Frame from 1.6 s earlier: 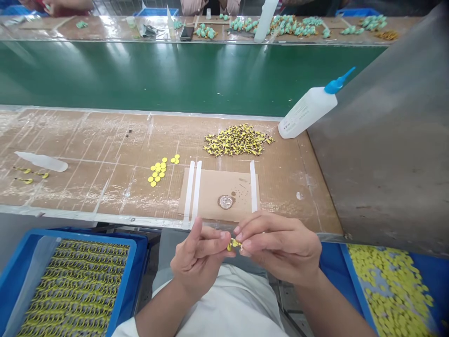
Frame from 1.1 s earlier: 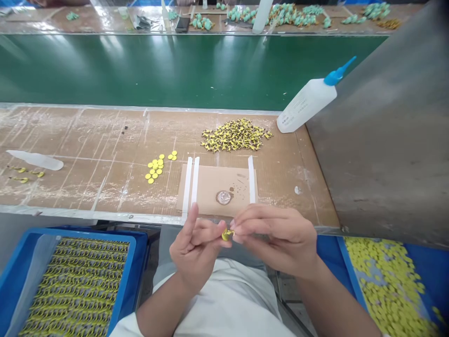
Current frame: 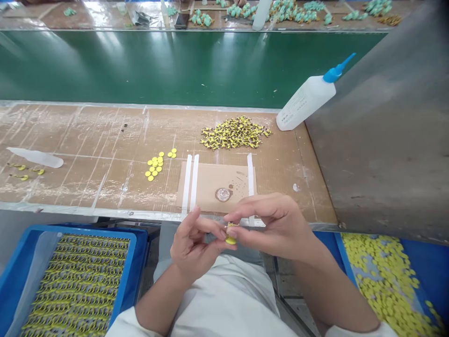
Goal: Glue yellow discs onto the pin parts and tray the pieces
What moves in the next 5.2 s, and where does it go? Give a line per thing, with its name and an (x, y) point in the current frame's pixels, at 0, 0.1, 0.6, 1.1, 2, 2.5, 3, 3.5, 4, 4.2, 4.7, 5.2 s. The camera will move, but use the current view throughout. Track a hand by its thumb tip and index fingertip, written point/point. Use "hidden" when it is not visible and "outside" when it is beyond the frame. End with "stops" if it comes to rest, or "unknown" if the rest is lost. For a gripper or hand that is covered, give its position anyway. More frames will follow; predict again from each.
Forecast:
yellow-and-black pin part on yellow disc: (230, 236) (230, 236) (231, 231) (237, 223) (236, 223) (245, 234) (242, 228) (232, 224) (143, 173) (122, 161) stops
left hand: (233, 245)/(197, 209) (232, 244)/(194, 208) (229, 237)/(187, 197) (227, 230)/(199, 192) (223, 228)/(200, 195) (230, 236)/(215, 203) (236, 238)/(207, 204) (230, 229)/(199, 200) (149, 175)/(138, 166) (127, 163)/(115, 154) (125, 162)/(108, 152) (156, 186)/(144, 176)
right hand: (230, 230)/(228, 227) (230, 230)/(228, 227) (238, 243)/(241, 224) (246, 231)/(245, 234) (245, 227)/(246, 234) (248, 231)/(252, 212) (245, 220)/(248, 218) (237, 221)/(239, 220) (247, 189)/(247, 186) (264, 179)/(264, 179) (262, 175)/(259, 174) (252, 146)/(253, 145)

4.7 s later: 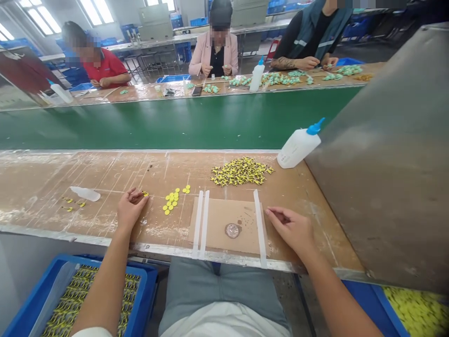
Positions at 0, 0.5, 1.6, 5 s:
left hand: (148, 196)/(136, 187) (172, 219)/(163, 209) (162, 209)/(158, 201) outside
right hand: (269, 212)/(268, 211) (258, 183)/(260, 182) (264, 186)/(261, 185) (255, 191)/(256, 184)

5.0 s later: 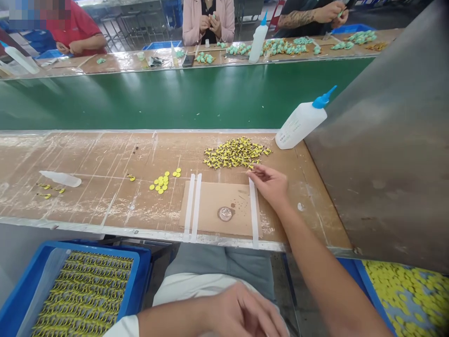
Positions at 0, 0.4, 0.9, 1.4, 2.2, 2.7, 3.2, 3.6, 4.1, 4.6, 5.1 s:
yellow disc: hidden (222, 248) (194, 207) (197, 208) (196, 206) (195, 208) (210, 227) (212, 229) stops
yellow-and-black pin part: (249, 169) (246, 201) (233, 208) (231, 209) (230, 209) (234, 209) (219, 224) (216, 228) stops
left hand: outside (221, 255)/(218, 241) (196, 210)/(192, 203) (198, 211)/(195, 204) (197, 209)/(194, 203) (195, 210)/(193, 203) (209, 228)/(210, 219) (210, 232)/(212, 222) (212, 232)/(212, 222) (212, 232)/(212, 224) (213, 237)/(210, 226)
right hand: (250, 172)/(251, 165) (247, 203)/(252, 199) (237, 210)/(239, 207) (235, 209)/(236, 207) (237, 211)/(233, 208) (240, 211)/(240, 207) (226, 227)/(229, 223) (223, 230)/(224, 228) (222, 231)/(221, 228) (222, 233)/(222, 233) (220, 234)/(218, 232)

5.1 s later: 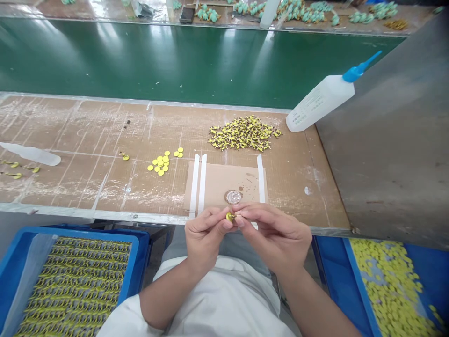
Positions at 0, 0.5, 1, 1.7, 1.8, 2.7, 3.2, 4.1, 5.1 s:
yellow disc: (229, 216) (234, 220) (236, 219) (240, 236) (241, 240) (250, 259) (250, 257) (250, 250) (253, 253)
yellow-and-black pin part: (234, 216) (237, 220) (240, 221) (243, 232) (244, 234) (250, 244) (249, 243) (250, 237) (254, 239)
left hand: (231, 223)/(227, 211) (236, 225)/(232, 213) (239, 222)/(235, 213) (244, 242)/(236, 231) (246, 249)/(237, 234) (258, 272)/(222, 205) (259, 274)/(226, 199) (258, 265)/(214, 194) (262, 273)/(222, 187)
right hand: (239, 219)/(241, 218) (241, 218)/(242, 224) (241, 220)/(243, 219) (244, 229)/(244, 226) (245, 235)/(247, 230) (248, 247)/(246, 237) (246, 247)/(247, 237) (253, 245)/(255, 234) (257, 248)/(258, 256)

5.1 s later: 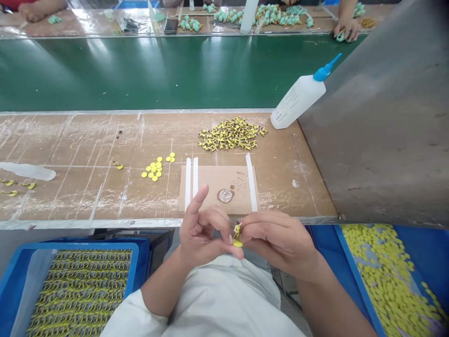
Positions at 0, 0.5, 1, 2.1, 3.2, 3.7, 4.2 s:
yellow disc: (237, 243) (238, 244) (223, 233) (222, 221) hidden hidden (120, 178)
yellow-and-black pin part: (237, 231) (238, 231) (227, 222) (226, 218) hidden hidden (116, 175)
left hand: (246, 261)/(204, 187) (247, 262)/(207, 187) (224, 244)/(208, 177) (224, 224)/(202, 195) unknown
right hand: (242, 239)/(243, 246) (242, 240)/(241, 246) (244, 229)/(236, 211) (227, 221)/(233, 220) (115, 178)/(119, 177) (115, 177)/(124, 173) (157, 166)/(160, 160)

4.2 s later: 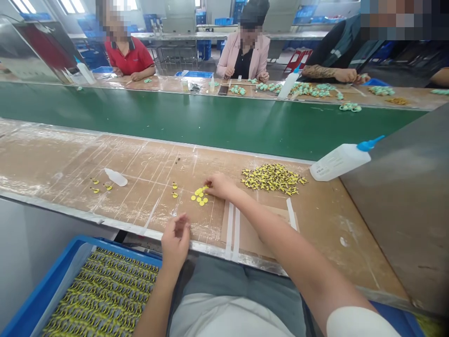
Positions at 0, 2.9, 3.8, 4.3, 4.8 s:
yellow disc: hidden (243, 244) (238, 219) (249, 220) (250, 218)
yellow-and-black pin part: hidden (292, 189) (301, 197) (294, 207) (284, 229)
left hand: (186, 224)/(185, 217) (246, 246)/(237, 236) (238, 222)/(235, 212) (251, 224)/(244, 214) (252, 221)/(246, 213)
right hand: (204, 191)/(206, 187) (290, 190)/(295, 193) (306, 198)/(298, 196) (297, 210)/(293, 209) (288, 234)/(291, 231)

